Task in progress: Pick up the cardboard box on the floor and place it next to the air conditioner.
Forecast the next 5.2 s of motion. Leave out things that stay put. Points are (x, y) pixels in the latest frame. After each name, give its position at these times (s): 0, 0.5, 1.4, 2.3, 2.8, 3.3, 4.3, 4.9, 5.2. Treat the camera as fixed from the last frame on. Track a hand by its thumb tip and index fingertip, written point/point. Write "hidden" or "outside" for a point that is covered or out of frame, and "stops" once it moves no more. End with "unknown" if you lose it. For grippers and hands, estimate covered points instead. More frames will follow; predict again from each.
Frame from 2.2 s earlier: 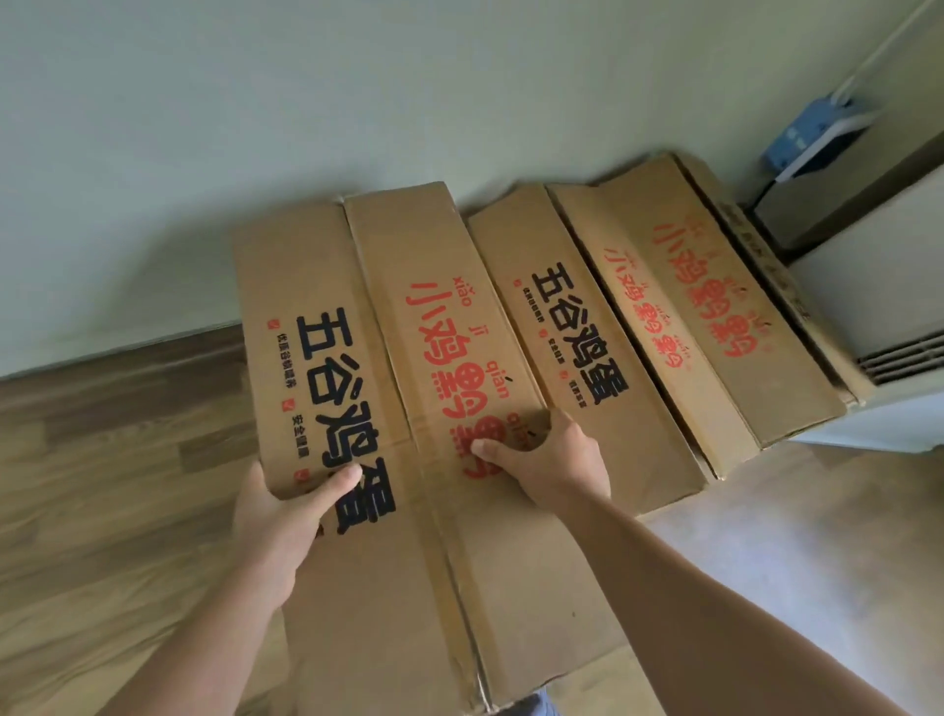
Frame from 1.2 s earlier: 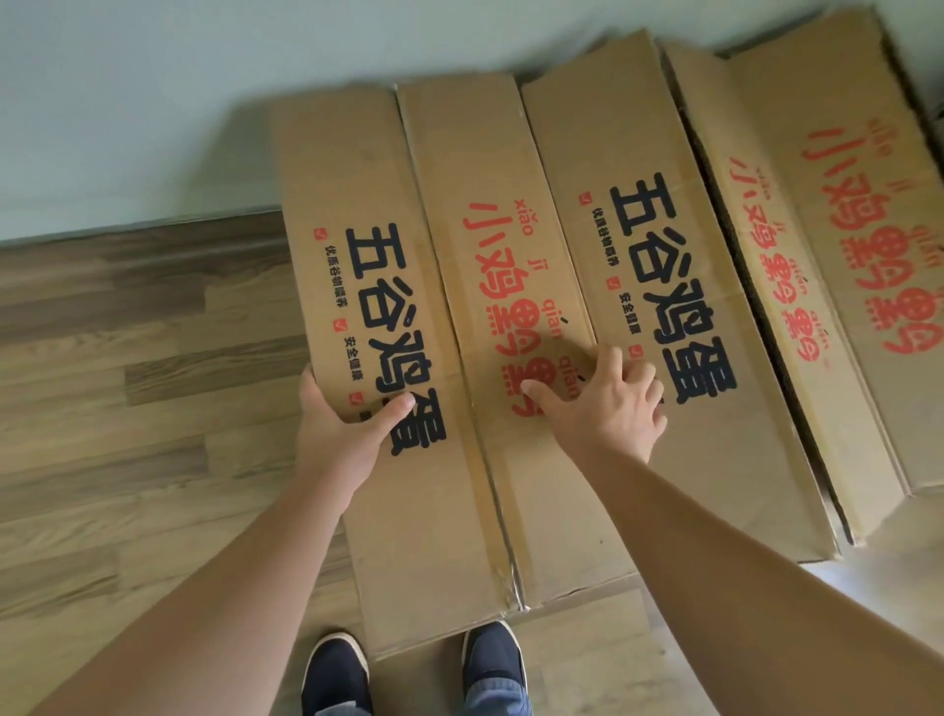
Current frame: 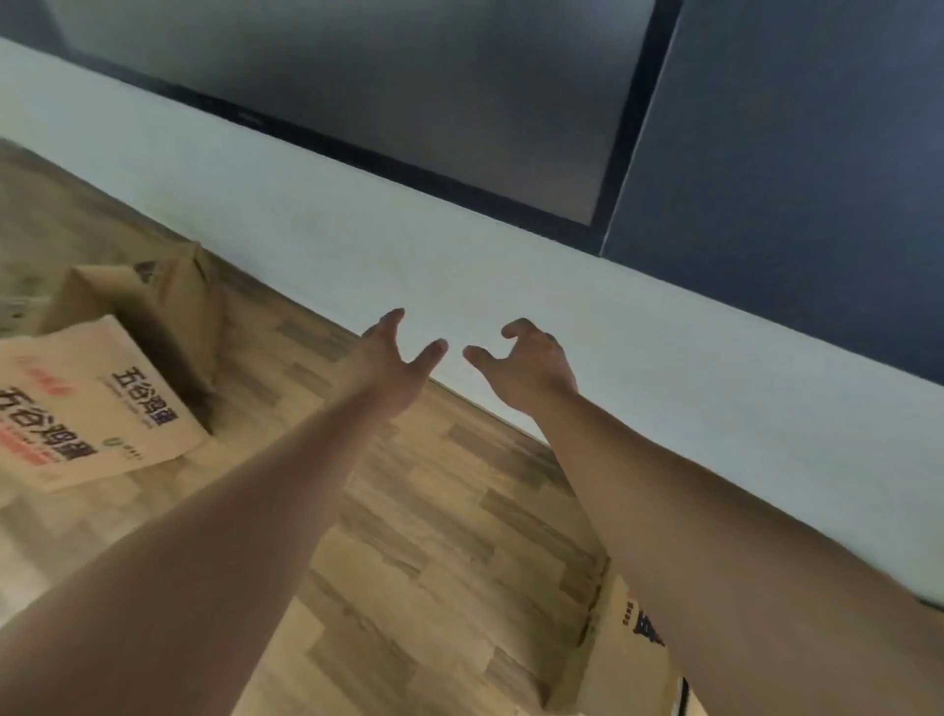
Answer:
brown printed cardboard egg box: (86, 406) (86, 406) (86, 406) (86, 406) (70, 404) (98, 401) (193, 475) (219, 483) (190, 499)
left hand: (445, 335)/(396, 302) outside outside outside (60, 266)/(76, 261) (53, 258)/(59, 264) (34, 399)/(63, 395) (69, 422)/(117, 408) (39, 424)/(89, 410)
right hand: (468, 342)/(505, 327) outside outside outside (41, 329)/(68, 336) outside/(23, 322) outside/(16, 461) (55, 456)/(82, 495) (15, 464)/(34, 500)

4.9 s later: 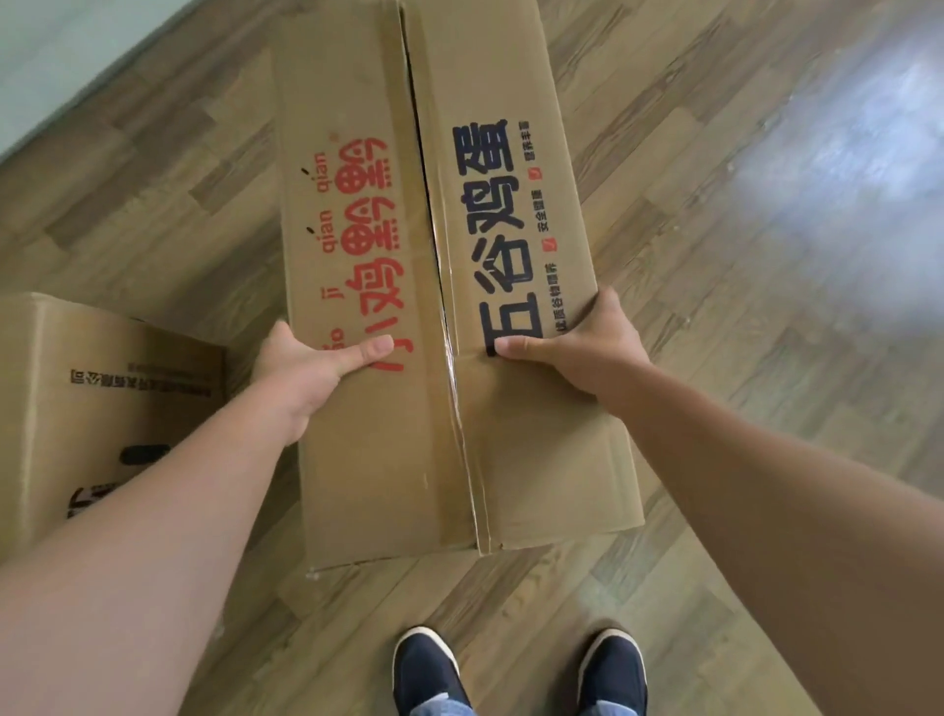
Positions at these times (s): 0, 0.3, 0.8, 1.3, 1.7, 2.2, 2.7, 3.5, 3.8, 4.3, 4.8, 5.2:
brown printed cardboard egg box: (447, 281) (487, 298) outside hidden hidden hidden hidden outside outside outside outside outside
left hand: (395, 337)/(324, 323) (430, 342)/(353, 315) unknown
right hand: (497, 339)/(574, 292) (562, 355)/(628, 321) unknown

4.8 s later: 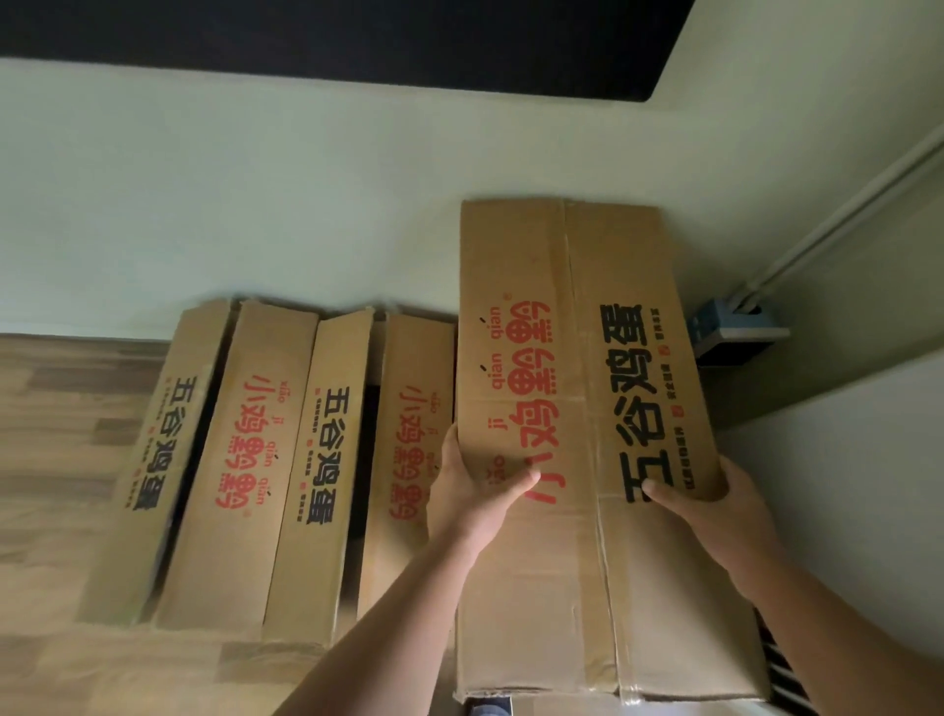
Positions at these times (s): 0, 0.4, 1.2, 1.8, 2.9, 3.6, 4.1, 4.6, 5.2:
brown printed cardboard egg box: (590, 443) (590, 449) (166, 377) stops
right hand: (646, 490)/(693, 461) (636, 481)/(692, 447) outside unknown

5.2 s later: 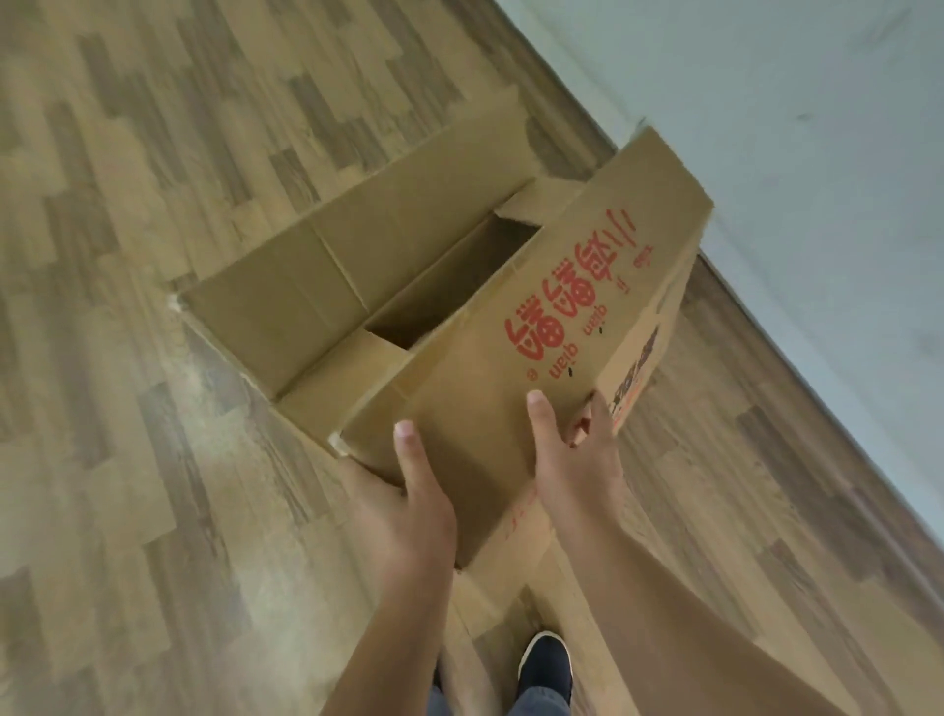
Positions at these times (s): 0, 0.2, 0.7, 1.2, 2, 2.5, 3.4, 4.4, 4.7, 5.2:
brown printed cardboard egg box: (472, 332) (504, 370) (528, 393) (519, 404) (621, 484) outside hidden hidden hidden hidden
left hand: (395, 419)/(363, 425) (427, 511)/(426, 525) (527, 420)/(515, 416) (486, 410)/(437, 348) (703, 557)/(592, 422) unknown
right hand: (540, 389)/(604, 387) (536, 428)/(604, 437) (512, 484)/(610, 471) (535, 465)/(613, 477) (803, 661)/(838, 672) unknown

